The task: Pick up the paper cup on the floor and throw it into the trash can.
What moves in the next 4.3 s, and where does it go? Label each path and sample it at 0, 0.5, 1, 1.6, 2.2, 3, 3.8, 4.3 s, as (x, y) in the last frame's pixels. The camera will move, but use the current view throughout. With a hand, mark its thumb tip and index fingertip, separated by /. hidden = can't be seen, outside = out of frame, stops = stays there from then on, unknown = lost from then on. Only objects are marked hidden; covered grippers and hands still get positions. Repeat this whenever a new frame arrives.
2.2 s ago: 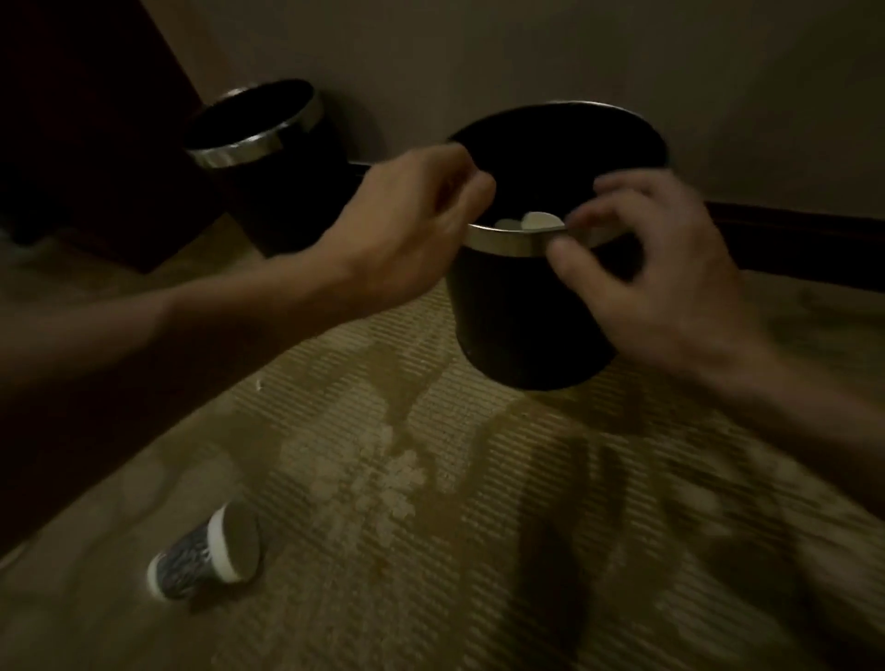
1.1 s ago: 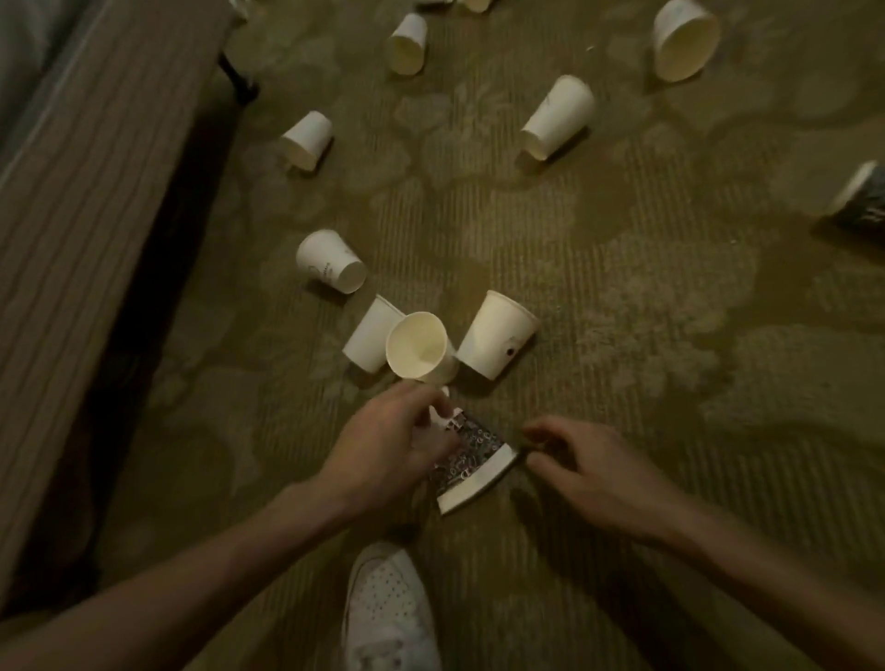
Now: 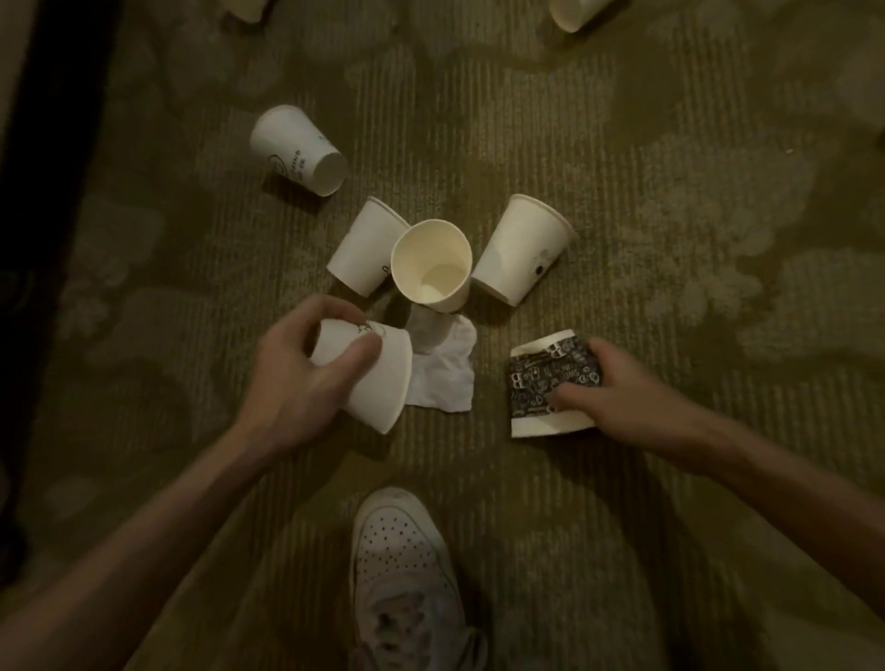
flattened black patterned paper cup: (553, 385) (573, 361) (545, 357) (580, 335) (664, 295) outside hidden hidden
flattened white paper cup: (365, 371) (542, 437) (535, 425) (558, 391) (623, 344) (855, 169) hidden hidden
small white tissue: (441, 362) (441, 362) (441, 362) (465, 353) hidden hidden hidden hidden
white paper cup with black dot drawing: (523, 249) (523, 249) (523, 249) (523, 249) (523, 249) (699, 152) hidden hidden
left hand: (378, 335)/(365, 314) (559, 407)/(530, 324) (535, 374)/(512, 342) (481, 358)/(458, 346) (557, 276)/(535, 316) (764, 47)/(694, 134) unknown
right hand: (544, 389)/(545, 358) (585, 342)/(541, 359) (524, 428)/(516, 381) (551, 392)/(551, 366) (624, 339)/(620, 320) outside unknown

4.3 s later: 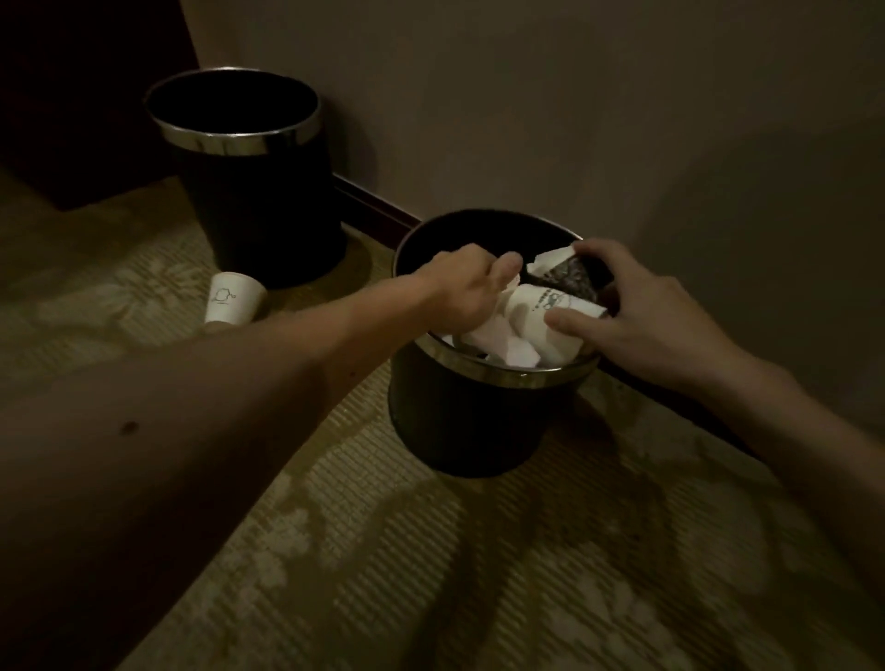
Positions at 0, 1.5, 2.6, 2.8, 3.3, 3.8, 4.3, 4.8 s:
left hand: (520, 250)/(506, 294) outside unknown
right hand: (543, 310)/(563, 251) outside/(7, 561) unknown

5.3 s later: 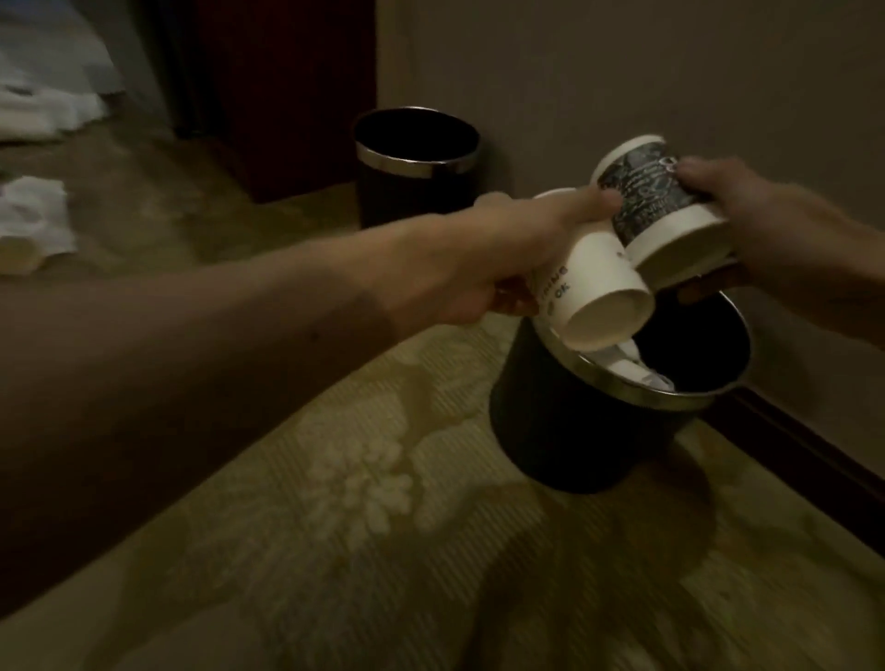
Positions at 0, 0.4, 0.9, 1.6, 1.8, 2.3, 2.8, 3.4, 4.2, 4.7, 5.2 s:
black patterned paper cup: (661, 210) (678, 311) (643, 357) stops
white paper cup with blue lettering: (586, 281) (617, 360) hidden hidden hidden hidden hidden hidden hidden hidden hidden
white paper cup with small doodle: (374, 294) (374, 294) (374, 294) (374, 294) (374, 294) (368, 291) (332, 319) (151, 362) (138, 385) (34, 426) outside
white paper cup with outline drawing: (40, 359) (40, 359) (40, 359) (40, 359) (40, 359) (40, 359) (40, 359) (40, 359) (64, 366) outside outside
left hand: (620, 197)/(575, 252) (662, 308)/(643, 320) (582, 300)/(572, 316) (310, 300)/(317, 294) (332, 306)/(337, 297) (356, 277)/(358, 297) (325, 321)/(308, 324) (94, 314)/(84, 342) (70, 389)/(46, 342) outside outside
right hand: (668, 154)/(638, 191) (676, 282)/(681, 293) (642, 316)/(667, 359) (318, 297)/(341, 292) (366, 304)/(386, 300) (357, 277)/(389, 274) (312, 301)/(343, 295) (112, 338)/(149, 336) (98, 362)/(148, 349) outside/(10, 408) outside

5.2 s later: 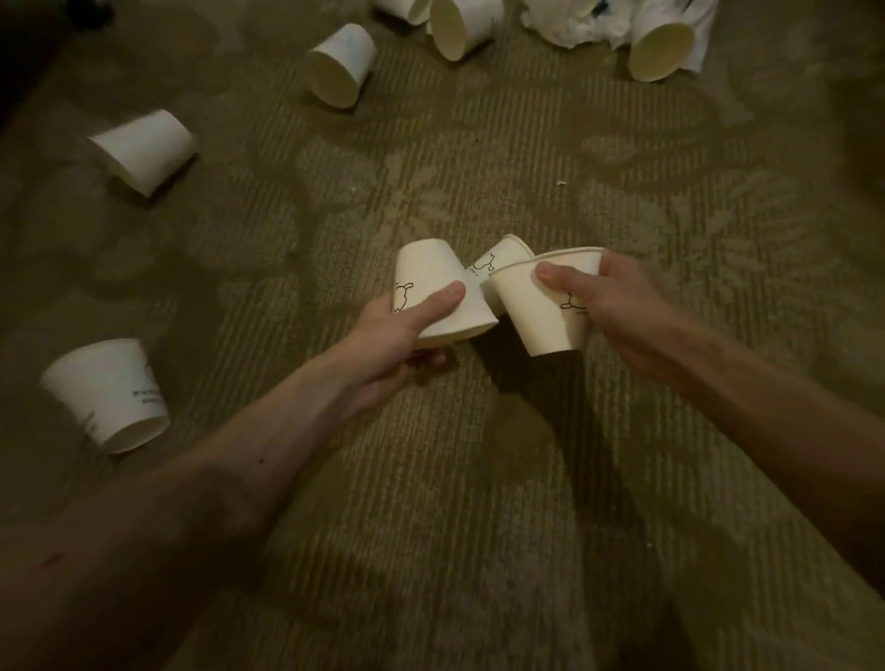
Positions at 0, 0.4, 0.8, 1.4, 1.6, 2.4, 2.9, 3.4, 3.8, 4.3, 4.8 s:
white paper cup with small doodle: (549, 300) (560, 330) (779, 453) hidden hidden hidden hidden hidden hidden hidden hidden
white paper cup with outline drawing: (438, 292) (466, 307) (653, 442) hidden hidden hidden hidden hidden hidden hidden hidden
white paper cup with line drawing: (498, 260) (529, 281) hidden hidden hidden hidden hidden hidden hidden hidden hidden
white smiley paper cup: (111, 394) (111, 394) (111, 394) (111, 394) (111, 394) (111, 394) (111, 394) (111, 394) (111, 394) (127, 393) (150, 124)
left hand: (465, 290)/(452, 295) (494, 301)/(479, 302) (709, 485)/(654, 431) unknown
right hand: (536, 266)/(542, 259) (547, 298)/(550, 291) (779, 403)/(761, 391) unknown

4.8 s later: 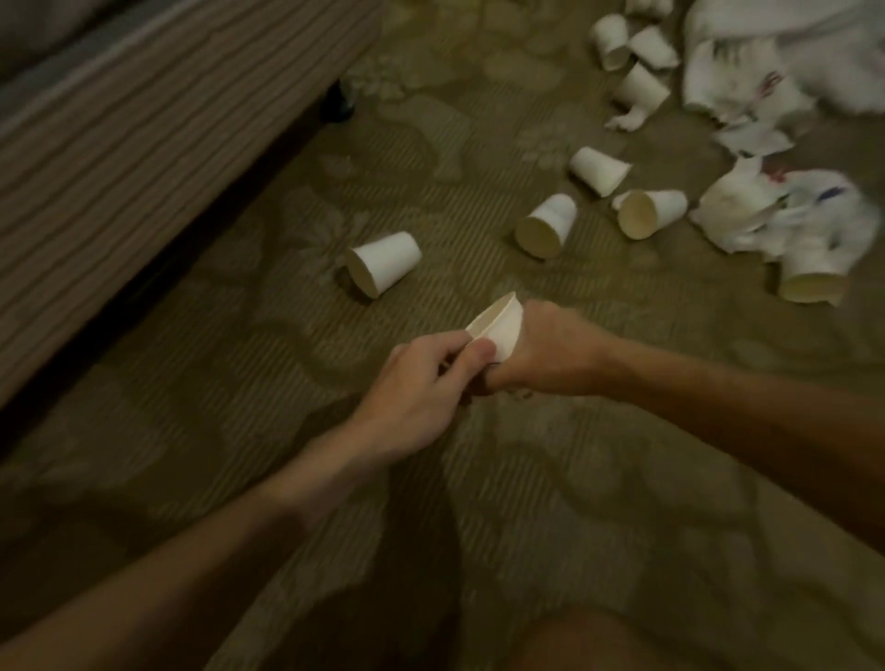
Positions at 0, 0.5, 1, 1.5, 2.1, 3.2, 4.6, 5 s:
white smiley paper cup: (495, 329) (599, 320) (565, 331) (603, 339) (598, 207) hidden hidden hidden
white paper cup with cartoon print: (383, 263) (383, 263) (403, 262) (484, 327) (539, 184) hidden hidden hidden
left hand: (488, 338)/(484, 383) (581, 275)/(583, 281) (427, 284)/(396, 232) (523, 331)/(483, 320) (559, 168)/(560, 180) unknown
right hand: (468, 388)/(493, 357) (580, 331)/(579, 324) (548, 334)/(552, 331) (583, 336)/(590, 328) (597, 185)/(578, 199) unknown

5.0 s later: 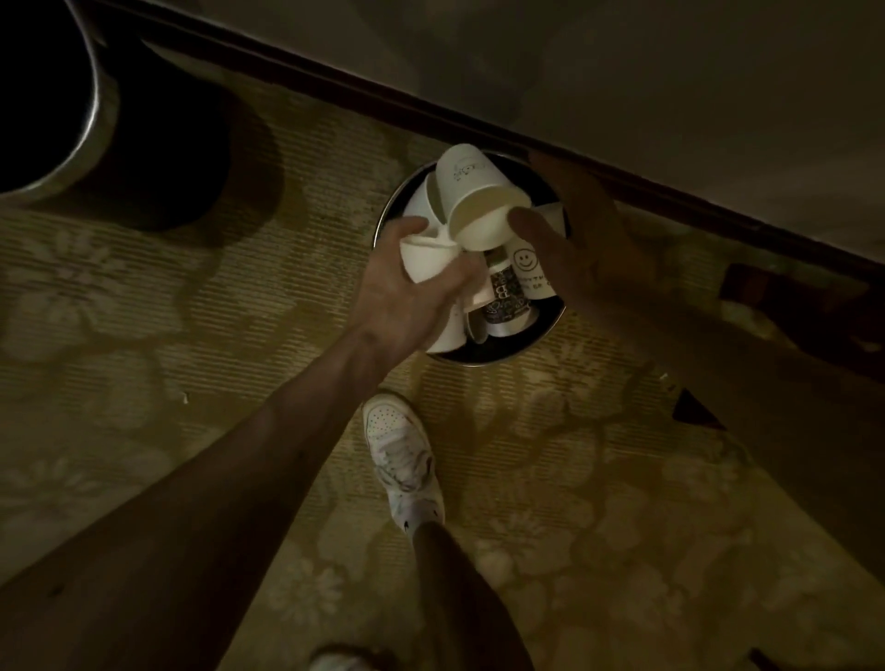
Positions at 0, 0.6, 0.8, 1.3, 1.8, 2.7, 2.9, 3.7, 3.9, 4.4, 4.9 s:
white paper cup with cartoon print: (434, 288) (412, 287) (325, 337) hidden hidden hidden hidden hidden hidden hidden hidden
left hand: (476, 252)/(431, 215) (402, 259)/(380, 219) (172, 363)/(152, 433) outside outside outside outside outside outside outside outside
right hand: (512, 207)/(540, 150) (511, 305)/(528, 259) (331, 432)/(344, 412) outside outside outside outside outside outside outside outside

